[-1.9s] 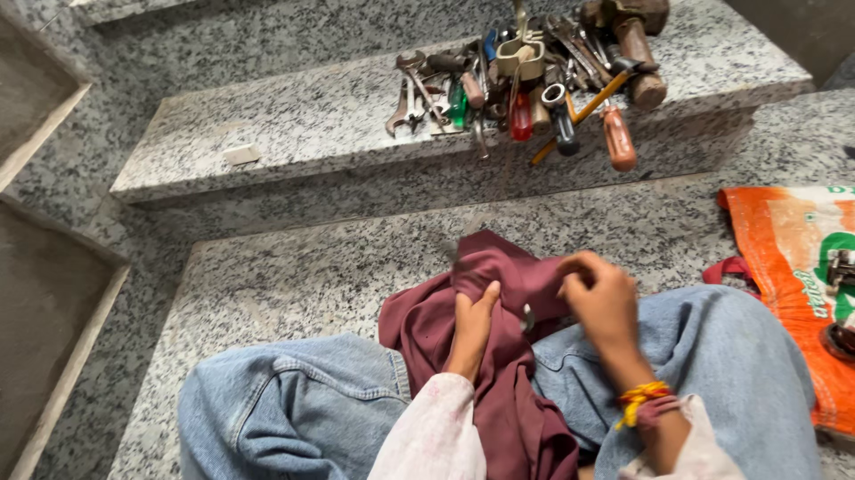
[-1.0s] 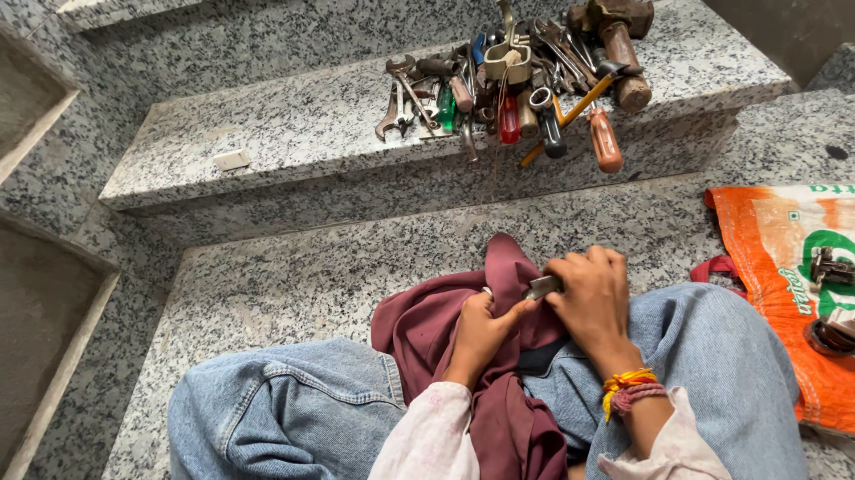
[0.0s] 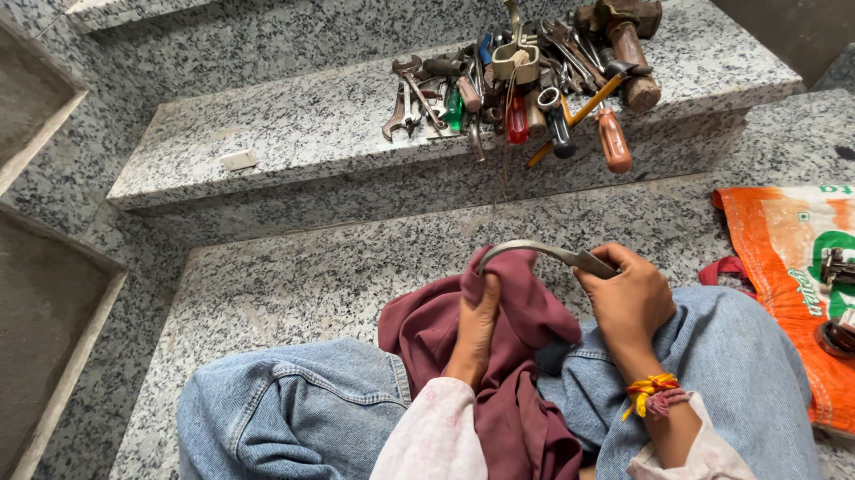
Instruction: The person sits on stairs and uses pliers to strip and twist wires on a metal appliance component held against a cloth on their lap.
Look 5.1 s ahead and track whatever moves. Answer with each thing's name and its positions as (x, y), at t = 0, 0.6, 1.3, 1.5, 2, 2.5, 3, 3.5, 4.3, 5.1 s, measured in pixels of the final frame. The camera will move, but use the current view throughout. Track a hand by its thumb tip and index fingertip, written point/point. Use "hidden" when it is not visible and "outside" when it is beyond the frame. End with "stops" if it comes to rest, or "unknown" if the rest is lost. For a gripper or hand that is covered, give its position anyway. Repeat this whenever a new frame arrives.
maroon cloth: (494, 347) (489, 329) (497, 359) (493, 358) (491, 353) (485, 334) (491, 359) (487, 359) (496, 357) (496, 346)
curved grey metal hook: (564, 256) (557, 281) (549, 296) (546, 293) (553, 242) (534, 253) (542, 289) (524, 291) (552, 228) (460, 265)
left hand: (490, 277)/(489, 254) (517, 289)/(510, 273) (509, 279)/(492, 311) (501, 276)/(497, 304) (431, 274)/(464, 265) (468, 270)/(468, 258) (515, 291)/(511, 281) (481, 275)/(479, 288) (453, 276)/(486, 266) (474, 275)/(496, 271)
right hand: (575, 267)/(591, 258) (565, 283)/(566, 271) (556, 288)/(552, 291) (560, 286)/(553, 288) (560, 278)/(562, 267) (552, 271)/(550, 254) (535, 298)/(540, 284) (527, 301)/(533, 289) (568, 261)/(553, 259) (556, 267)/(550, 260)

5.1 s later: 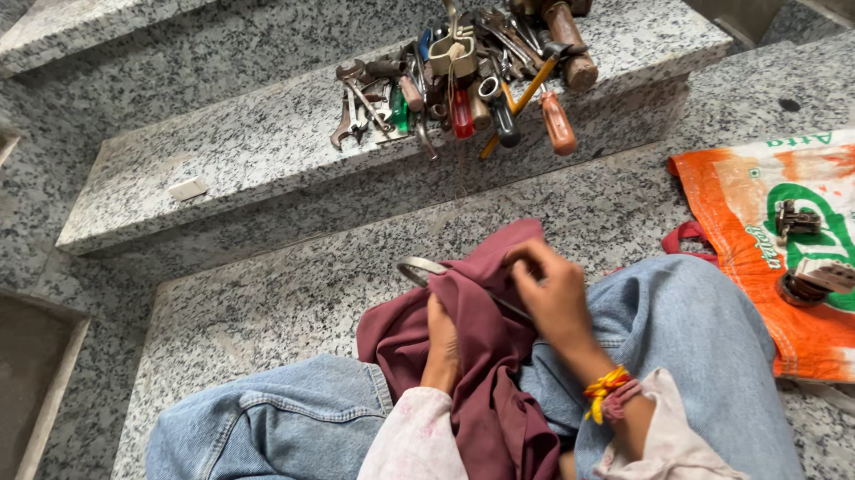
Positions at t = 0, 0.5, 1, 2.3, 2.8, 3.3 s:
maroon cloth: (474, 347) (478, 363) (483, 382) (453, 329) (457, 323) (480, 319)
curved grey metal hook: (430, 271) (451, 264) (460, 243) outside outside outside
left hand: (447, 278)/(468, 272) (470, 278)/(484, 261) (481, 271)/(511, 270) (456, 275)/(466, 274) (458, 286)/(464, 283) (478, 278)/(484, 271)
right hand: (518, 261)/(512, 255) (453, 285)/(455, 259) (464, 257)/(464, 265) outside outside outside/(841, 192)

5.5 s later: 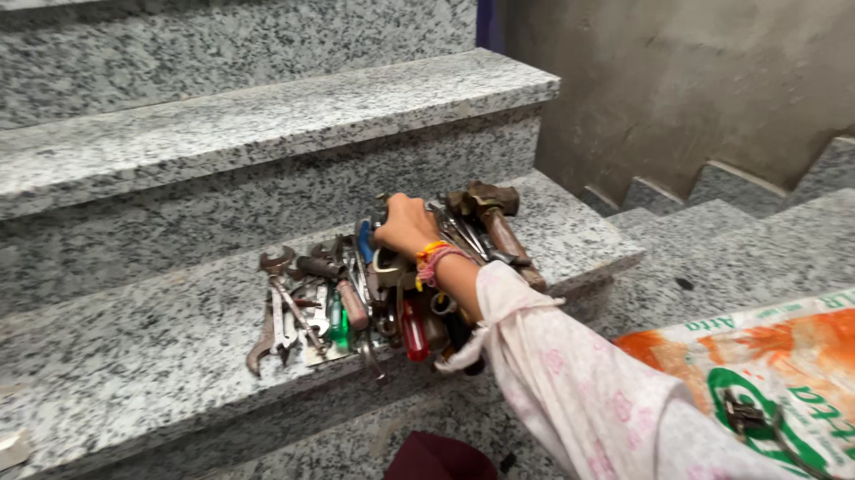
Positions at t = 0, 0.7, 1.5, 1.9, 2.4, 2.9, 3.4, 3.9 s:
beige metal hook bracket with wired socket: (393, 256) (412, 215) outside outside outside outside outside outside
right hand: (384, 232)/(395, 216) (407, 201)/(386, 179) outside outside outside outside outside outside

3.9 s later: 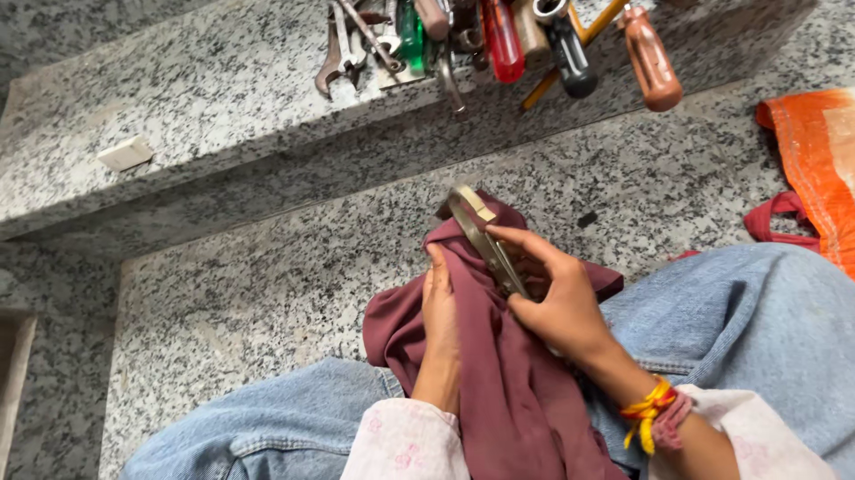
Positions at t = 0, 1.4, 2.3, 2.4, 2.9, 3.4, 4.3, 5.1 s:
beige metal hook bracket with wired socket: (501, 264) (564, 270) (512, 271) (509, 269) (457, 274) (388, 243) (388, 244) (419, 275)
blue-handled pliers: outside outside outside outside outside outside outside (519, 297)
left hand: (428, 250)/(461, 243) (448, 276)/(416, 247) (490, 287)/(497, 266) (490, 288)/(489, 260) (430, 251)/(464, 246) (355, 236)/(372, 220) (357, 238)/(378, 222) (434, 268)/(426, 246)
right hand: (515, 297)/(489, 233) (616, 265)/(604, 216) (548, 305)/(534, 229) (549, 310)/(531, 231) (501, 279)/(470, 230) (436, 56)/(399, 44) outside (527, 225)/(517, 219)

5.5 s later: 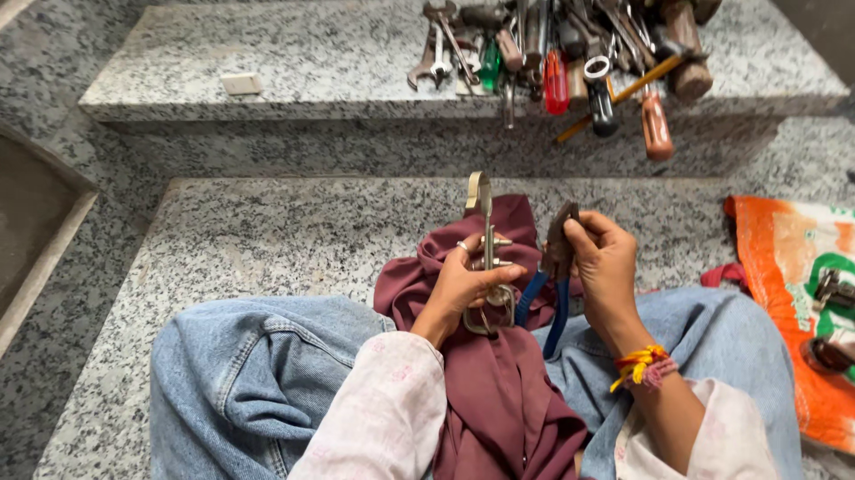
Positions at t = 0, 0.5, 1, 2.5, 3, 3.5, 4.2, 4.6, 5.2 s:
beige metal hook bracket with wired socket: (488, 260) (483, 257) (479, 256) (464, 250) (461, 248) (463, 250) (454, 248) (461, 251) (462, 253)
blue-handled pliers: (554, 267) (521, 268) (527, 258) (534, 266) (530, 272) stops
left hand: (517, 272)/(507, 243) (515, 277)/(504, 249) (510, 268)/(494, 243) (465, 257)/(466, 224) (461, 260)/(462, 226) (461, 258)/(463, 227) (448, 243)/(457, 224) (455, 248)/(463, 229) (456, 248)/(466, 233)
right hand: (569, 223)/(562, 221) (528, 260)/(527, 221) (535, 262)/(540, 222) (532, 308)/(538, 281) (530, 306)/(535, 282) (535, 304)/(538, 275) (537, 308)/(540, 276) (537, 304)/(544, 273) (538, 301)/(538, 275)

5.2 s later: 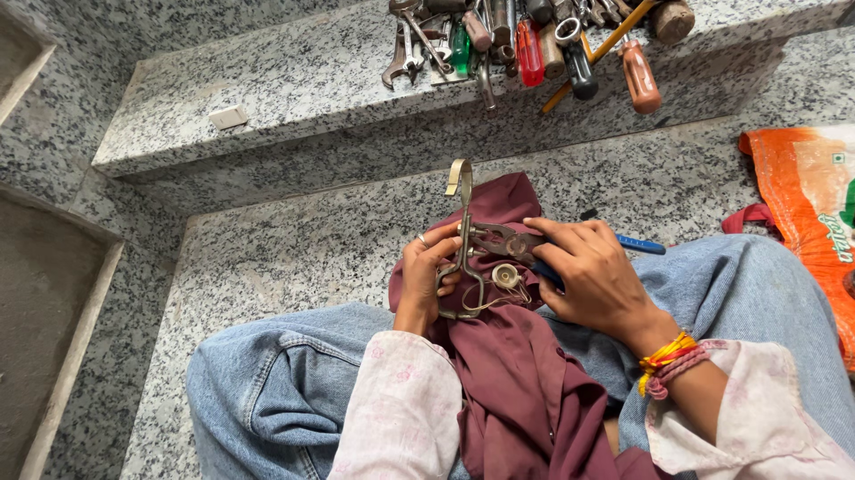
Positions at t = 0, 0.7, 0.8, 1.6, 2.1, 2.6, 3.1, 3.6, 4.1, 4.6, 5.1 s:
beige metal hook bracket with wired socket: (465, 244) (468, 245) (469, 248) (476, 243) (478, 246) (481, 257) (478, 257) (478, 252) (480, 252) (479, 248) (479, 255)
left hand: (457, 241)/(466, 224) (460, 241)/(470, 224) (464, 241)/(472, 226) (472, 249)/(470, 223) (472, 251)/(475, 227) (473, 251)/(484, 240) (480, 252)/(488, 252) (481, 248)/(484, 249) (482, 250)/(488, 244) (492, 248)/(492, 248) (509, 260)/(502, 245)
right hand: (545, 280)/(540, 255) (555, 280)/(527, 231) (550, 279)/(524, 230) (554, 287)/(531, 235) (559, 288)/(533, 238) (570, 274)/(534, 238) (560, 263)/(530, 238) (564, 274)/(556, 238) (565, 285)/(551, 252) (560, 263)/(547, 244) (554, 268)/(526, 233)

